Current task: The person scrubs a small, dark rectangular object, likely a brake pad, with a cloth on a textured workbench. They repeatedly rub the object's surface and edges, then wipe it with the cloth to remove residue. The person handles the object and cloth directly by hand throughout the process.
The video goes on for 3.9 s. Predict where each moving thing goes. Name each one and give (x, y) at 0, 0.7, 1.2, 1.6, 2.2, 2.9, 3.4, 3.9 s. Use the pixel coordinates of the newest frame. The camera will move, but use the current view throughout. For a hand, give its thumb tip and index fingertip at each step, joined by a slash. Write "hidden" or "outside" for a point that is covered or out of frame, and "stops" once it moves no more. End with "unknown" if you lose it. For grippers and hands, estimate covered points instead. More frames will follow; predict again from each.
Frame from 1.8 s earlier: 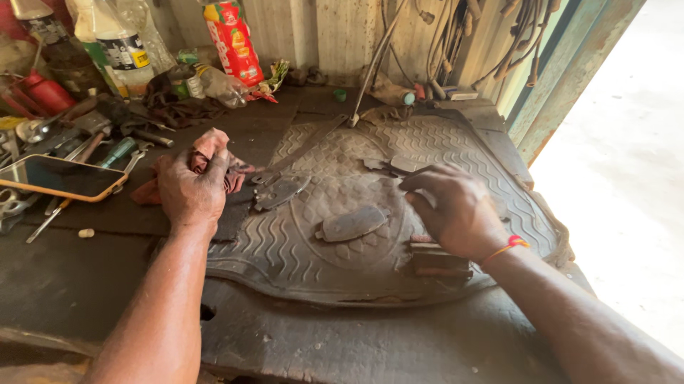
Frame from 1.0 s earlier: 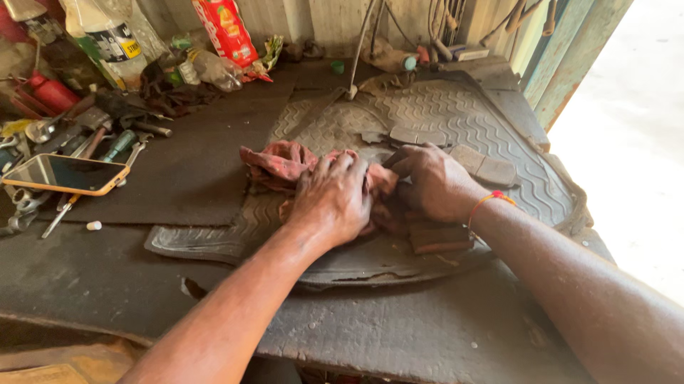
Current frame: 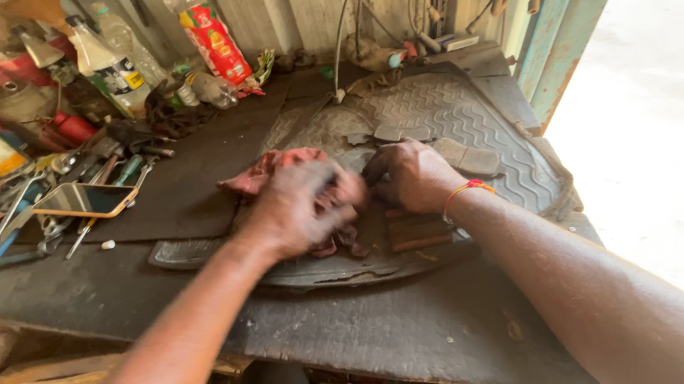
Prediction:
reddish cloth rag: (294, 176) (267, 180) (313, 127) (295, 174) (280, 172) (518, 62) (326, 168) (351, 170)
dark brake pad: hidden hidden (333, 192) hidden hidden (327, 204) (322, 199) (318, 194)
left hand: (346, 199)/(339, 177) (346, 165)/(332, 170) (332, 117)/(319, 124) (369, 191)/(350, 155) (356, 155)/(344, 151) (342, 185)/(333, 156) (334, 216)/(326, 198) (328, 217)/(331, 177)
right hand: (378, 192)/(368, 182) (374, 192)/(367, 185) (379, 194)/(372, 182) (372, 183)/(376, 165) (372, 173)/(378, 150) (541, 5)/outside (339, 182)/(318, 172) (389, 196)/(374, 185)

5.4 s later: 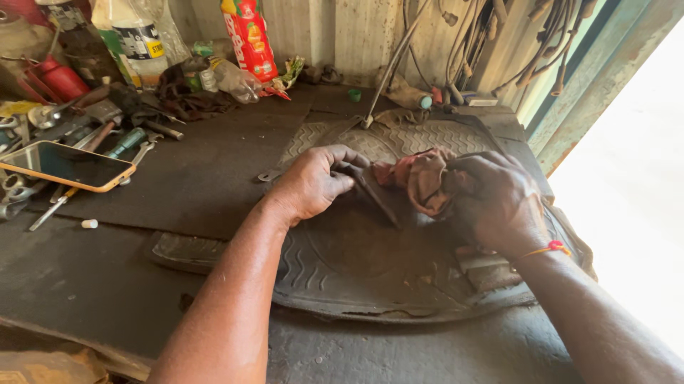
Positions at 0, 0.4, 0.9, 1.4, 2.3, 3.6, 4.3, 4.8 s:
reddish cloth rag: (422, 179) (421, 170) (375, 201) (405, 195) (419, 161) (453, 151) (465, 159) (465, 159)
dark brake pad: (374, 195) (377, 199) (368, 198) (360, 196) (363, 212) (361, 228) stops
long flat metal blade: (318, 143) (318, 143) (318, 143) (318, 143) (318, 143) (322, 143) (358, 62) (381, 166)
folded sandpaper piece: (488, 269) (474, 268) hidden hidden (484, 255) (484, 255) (484, 255) hidden
left hand: (353, 185)/(366, 171) (361, 168)/(371, 150) (353, 172)/(357, 149) (345, 170)/(346, 148) (348, 198)/(346, 193) (270, 173)/(261, 164) (276, 93)/(271, 91) (375, 166)/(375, 161)
right hand: (462, 186)/(454, 170) (441, 192)/(437, 150) (388, 241)/(368, 202) (434, 223)/(421, 212) (456, 167)/(444, 163) (491, 151)/(496, 136) (438, 132)/(443, 108) (387, 198)/(371, 156)

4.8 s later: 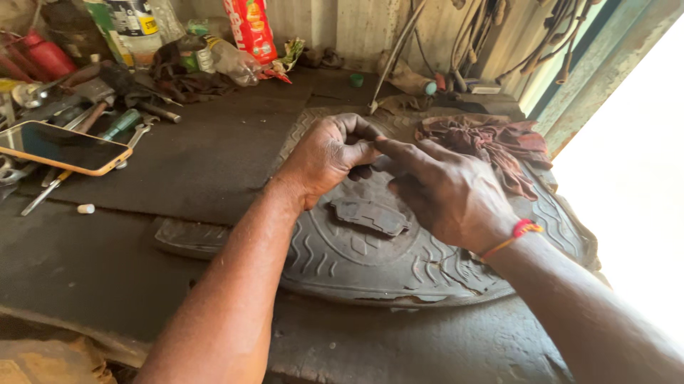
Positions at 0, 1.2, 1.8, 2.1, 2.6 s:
long flat metal blade: (383, 149) (571, 267) (558, 264) (549, 259) (549, 255)
left hand: (381, 148)/(381, 143) (361, 230)/(371, 195) (361, 229)/(368, 197) (363, 229)/(372, 197) (364, 229)/(376, 195)
right hand: (396, 182)/(379, 138) (447, 247)/(433, 221) (434, 239)/(420, 220) (428, 246)/(415, 223) (424, 242)/(415, 225)

